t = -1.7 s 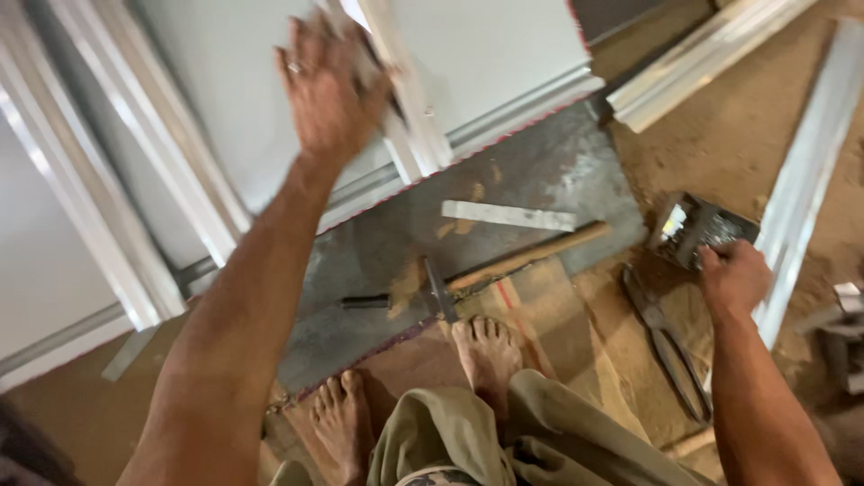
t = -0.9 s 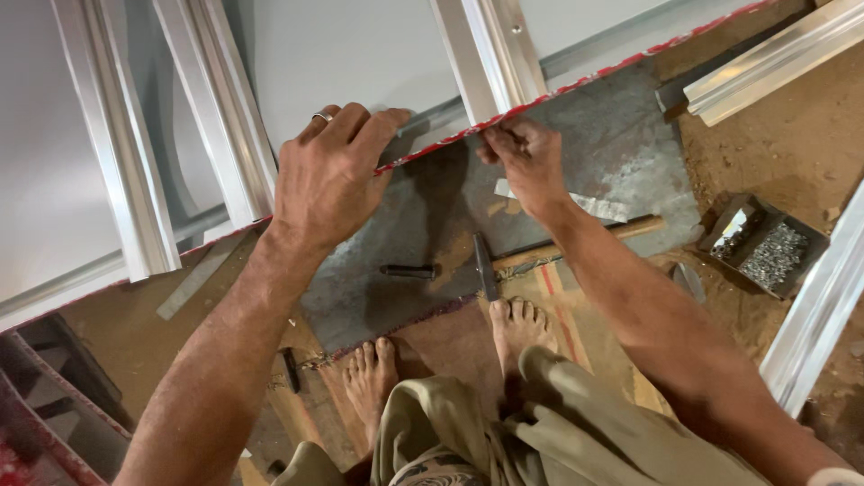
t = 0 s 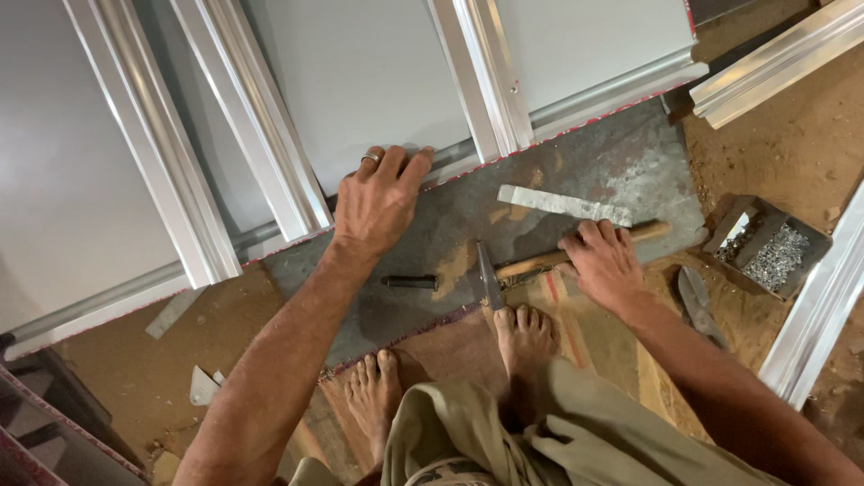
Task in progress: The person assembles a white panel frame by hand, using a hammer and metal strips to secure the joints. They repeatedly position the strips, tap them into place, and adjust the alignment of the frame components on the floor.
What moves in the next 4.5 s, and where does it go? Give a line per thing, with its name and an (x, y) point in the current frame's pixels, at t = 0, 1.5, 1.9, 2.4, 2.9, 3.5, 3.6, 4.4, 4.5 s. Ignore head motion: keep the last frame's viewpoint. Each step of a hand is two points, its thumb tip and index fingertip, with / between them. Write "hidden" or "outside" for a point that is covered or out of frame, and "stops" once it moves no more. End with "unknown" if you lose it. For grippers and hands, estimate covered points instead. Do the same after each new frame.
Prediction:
wooden-handled hammer: (540, 262) (545, 119) (540, 125) (564, 107) (536, 126) (585, 128) (599, 107) (580, 124) (599, 185)
left hand: (407, 171)/(423, 153) (504, 160)/(475, 29) (502, 159)/(475, 25) (504, 158)/(480, 26) (506, 159)/(479, 29) (501, 172)/(483, 31) (502, 174)/(481, 32) (499, 158)/(477, 13) (499, 155)/(483, 15)
right hand: (561, 271)/(565, 244) (575, 174)/(595, 174) (579, 182)/(596, 178) (582, 165)/(602, 165) (577, 182)/(599, 178) (608, 172)/(596, 194) (627, 172)/(619, 186) (585, 204)/(594, 189) (589, 209)/(597, 193)

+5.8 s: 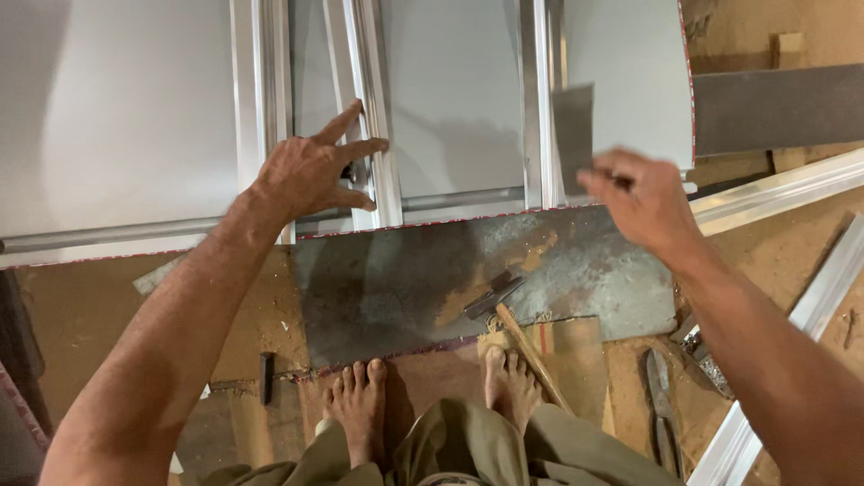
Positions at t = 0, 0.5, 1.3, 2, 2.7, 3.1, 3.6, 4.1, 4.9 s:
short flat metal strip: (574, 135) (467, 157) (476, 165) (545, 244) (545, 244) (545, 252) (539, 297) outside outside
ribbed metal channel: (543, 81) (543, 81) (543, 81) (543, 81) (543, 81) (543, 81) (565, 24) (560, 26) (549, 32)
ribbed metal channel: (358, 88) (362, 91) (371, 81) (393, 73) (372, 39) (372, 26) stops
slim dark metal punch: (347, 171) (352, 176) hidden hidden hidden (467, 134) (558, 104) (561, 117) (560, 125)
left hand: (371, 217)/(381, 143) (378, 230)/(384, 144) (384, 251)/(381, 159) (385, 217)/(406, 157) (372, 232)/(389, 159) (486, 135)/(478, 105) (576, 117)/(553, 67) (580, 127)/(555, 83) (573, 136)/(550, 97)
right hand: (588, 186)/(591, 190) (517, 152)/(507, 147) (520, 160)/(507, 155) (630, 273)/(616, 258) (578, 328)/(576, 310) (552, 274)/(547, 248) (569, 299)/(570, 301) outside outside

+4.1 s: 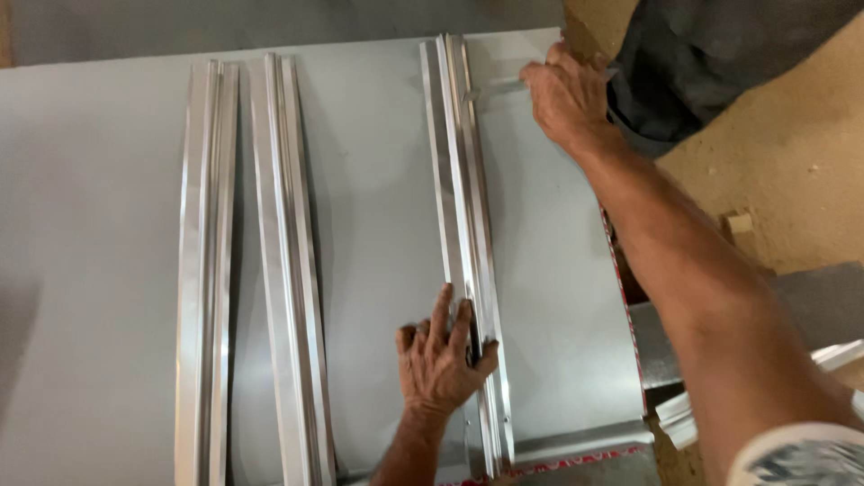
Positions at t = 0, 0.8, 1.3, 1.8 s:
short flat metal strip: (520, 85) (505, 77) (502, 75) (500, 157)
ribbed metal channel: (466, 250) (457, 252) (461, 253) (468, 273)
right hand: (538, 81)/(524, 74) (510, 73)/(511, 70) (512, 64)/(513, 62) (528, 178)/(535, 180)

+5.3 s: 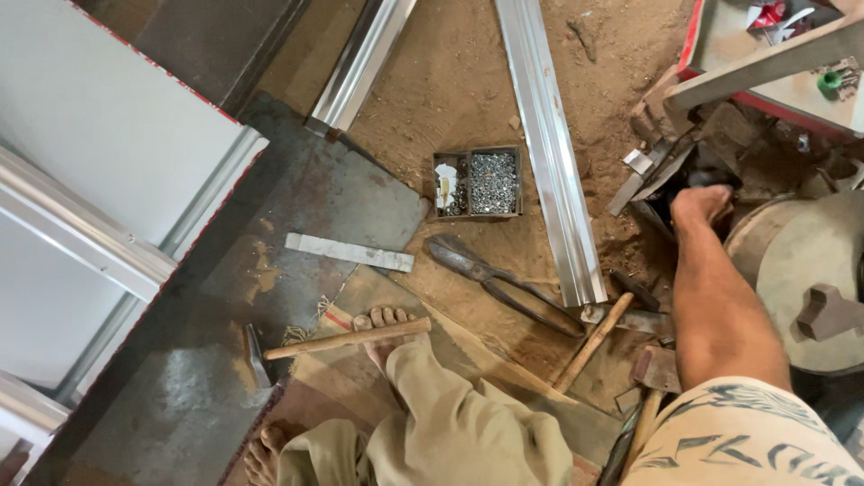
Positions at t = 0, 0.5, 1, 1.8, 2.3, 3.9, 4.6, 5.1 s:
white sheet panel with red edge: (81, 203) (81, 203) (33, 250) (106, 247) (138, 256) (159, 199) stops
wooden-handled hammer: (324, 343) (324, 343) (324, 343) (324, 343) (324, 343) (157, 217) (363, 327) (363, 327)
ribbed metal channel: (67, 223) (67, 223) (67, 223) (47, 215) stops
right hand: (692, 184)/(706, 185) (691, 206)/(726, 192) unknown

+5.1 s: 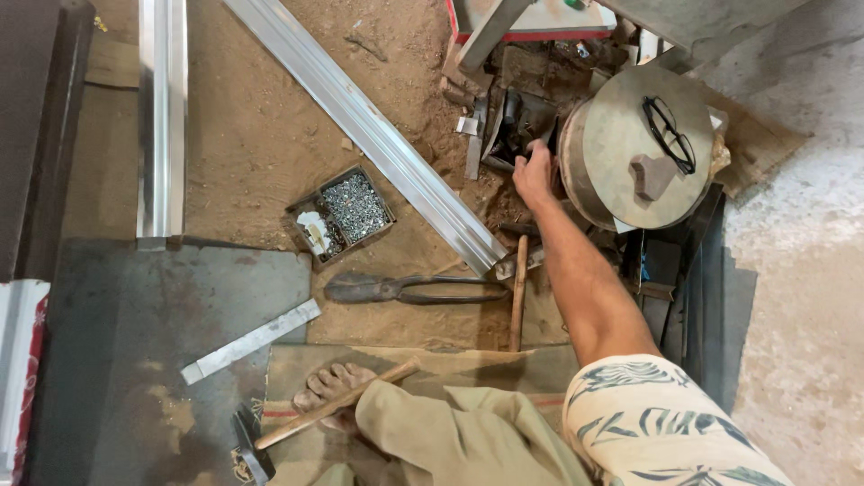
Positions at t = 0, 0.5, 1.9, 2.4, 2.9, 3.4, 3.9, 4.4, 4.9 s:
white sheet panel with red edge: (19, 378) (19, 378) (19, 378) (19, 378) (19, 378) (12, 465) outside outside outside
wooden-handled hammer: (311, 417) (311, 417) (277, 368) outside (63, 440) outside outside (287, 403) (237, 452)
right hand: (517, 149)/(526, 140) (513, 165)/(508, 164) (311, 363)/(310, 333) (34, 452)/(65, 420) (155, 433)/(181, 401) (247, 382)/(254, 359) (97, 433)/(90, 406) (326, 398)/(316, 364) (233, 414)/(234, 398)

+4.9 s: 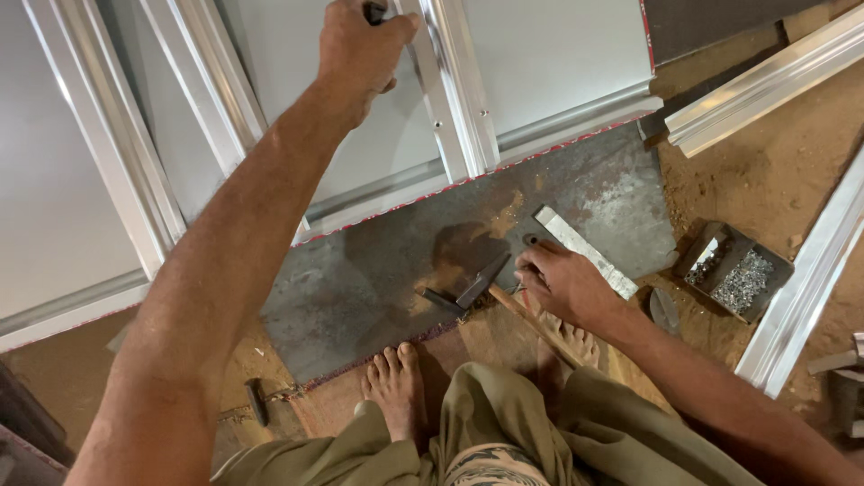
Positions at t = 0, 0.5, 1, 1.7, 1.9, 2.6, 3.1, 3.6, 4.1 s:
white sheet panel with red edge: (317, 115) (317, 115) (317, 115) (304, 103) (304, 102) (314, 99) (299, 89) stops
wooden-handled hammer: (520, 311) (520, 311) (520, 311) (520, 311) (520, 311) (511, 298) (515, 142) (484, 121) (480, 130)
ribbed metal channel: (448, 81) (448, 81) (448, 81) (445, 56) (443, 52) (406, 62) stops
thick round-headed metal punch: (375, 14) (397, 27) (390, 17) (380, 16) (383, 12) hidden hidden hidden hidden
left hand: (409, 18)/(387, 30) (406, 3)/(397, 10) (412, 11)/(401, 26) (399, 25)/(412, 7) (398, 25)/(405, 13) (391, 169)/(408, 133) (391, 173)/(409, 131) stops
right hand: (523, 278)/(528, 269) (514, 185)/(527, 159) (474, 104)/(509, 73) (421, 41)/outside (432, 20)/(454, 2) (520, 321)/(527, 295) (536, 180)/(544, 160) (511, 155)/(520, 134) (509, 158)/(521, 141)

